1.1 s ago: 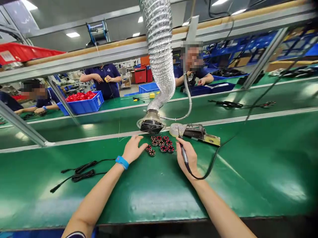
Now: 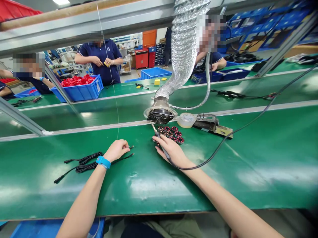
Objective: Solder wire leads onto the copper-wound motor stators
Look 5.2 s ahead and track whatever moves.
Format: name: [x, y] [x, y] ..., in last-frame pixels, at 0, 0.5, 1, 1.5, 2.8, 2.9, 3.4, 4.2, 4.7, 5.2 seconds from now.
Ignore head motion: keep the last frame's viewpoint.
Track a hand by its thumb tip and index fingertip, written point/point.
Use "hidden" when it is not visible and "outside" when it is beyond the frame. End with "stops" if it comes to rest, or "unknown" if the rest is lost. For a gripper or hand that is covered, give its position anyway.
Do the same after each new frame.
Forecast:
gray soldering iron: [160, 142] [160, 140] [142, 144] [145, 143] [146, 143] [146, 143] [146, 143] [148, 143] stops
copper-wound motor stator: [155, 140] [157, 141] [139, 147] [141, 146] [142, 146] [142, 146] [142, 146] [143, 145] stops
bundled black cable: [89, 158] [94, 160] [96, 160] [96, 159] [96, 159] [96, 159] [95, 160] [92, 160] [94, 160] [94, 158]
left hand: [130, 150]/[128, 151] [137, 163]/[135, 163] [134, 144]/[137, 143] [137, 144]/[137, 147] [139, 145]/[137, 149] [139, 144]/[138, 148] [139, 148]/[136, 150] [136, 156]/[134, 157] [139, 160]/[137, 160] [138, 151]/[136, 152]
right hand: [158, 147]/[152, 138] [161, 144]/[152, 137] [142, 148]/[133, 140] [140, 149]/[137, 139] [140, 149]/[138, 139] [140, 149]/[138, 139] [140, 149]/[138, 139] [142, 148]/[140, 138] [143, 147]/[141, 136] [142, 147]/[141, 135]

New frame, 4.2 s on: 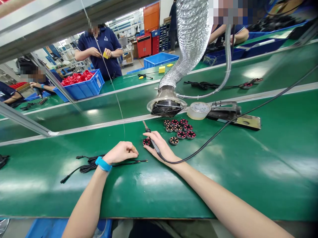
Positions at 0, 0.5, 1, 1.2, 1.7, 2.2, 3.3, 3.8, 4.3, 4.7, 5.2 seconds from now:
gray soldering iron: [153, 140] [152, 138] [153, 138] [152, 139] [154, 137] [155, 139] [150, 140] [159, 139] [166, 141] stops
bundled black cable: [95, 160] [97, 159] [97, 158] [97, 159] [100, 158] stops
thin silver solder wire: [120, 107] [118, 104] [117, 101] [112, 101] [115, 104] [115, 105] [122, 105] [119, 106] stops
left hand: [139, 155]/[138, 156] [143, 159]/[141, 159] [141, 149]/[139, 151] [140, 142]/[139, 139] [143, 144]/[141, 142] [143, 142]/[141, 142] [143, 144]/[141, 146] [140, 140]/[139, 142] stops
right hand: [146, 145]/[143, 135] [147, 144]/[144, 133] [146, 144]/[144, 132] [146, 144]/[143, 132] [146, 141]/[143, 132] [145, 141]/[144, 133] [146, 142]/[139, 137] [150, 135]/[147, 129] [154, 137]/[150, 141] stops

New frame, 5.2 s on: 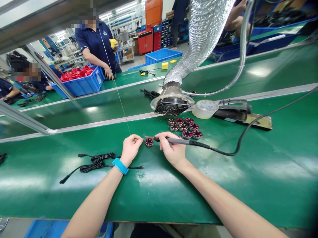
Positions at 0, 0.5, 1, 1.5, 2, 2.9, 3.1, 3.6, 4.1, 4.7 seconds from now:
gray soldering iron: [173, 140] [172, 141] [172, 140] [162, 140] [153, 139] [156, 139] [166, 138] [175, 144] stops
right hand: [160, 135]/[155, 138] [159, 136]/[154, 140] [159, 136]/[155, 139] [154, 134]/[149, 133] [148, 139]/[142, 131] [150, 138]/[145, 131] [157, 134]/[153, 129] [160, 139]/[157, 143] stops

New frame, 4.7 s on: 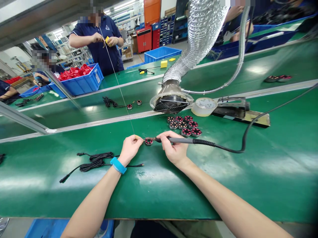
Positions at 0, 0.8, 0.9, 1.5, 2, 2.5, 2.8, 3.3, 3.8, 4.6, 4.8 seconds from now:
gray soldering iron: [176, 140] [176, 140] [176, 140] [157, 139] [151, 140] [155, 140] [153, 140] [152, 141] [156, 139] [155, 140] [158, 138]
right hand: [161, 135]/[157, 140] [162, 135]/[158, 140] [162, 135]/[158, 140] [151, 137]/[145, 130] [147, 139]/[140, 132] [150, 140]/[144, 132] [148, 141]/[142, 133] [148, 141]/[141, 134] [151, 142]/[145, 132] [150, 141]/[144, 133] [151, 141]/[147, 130]

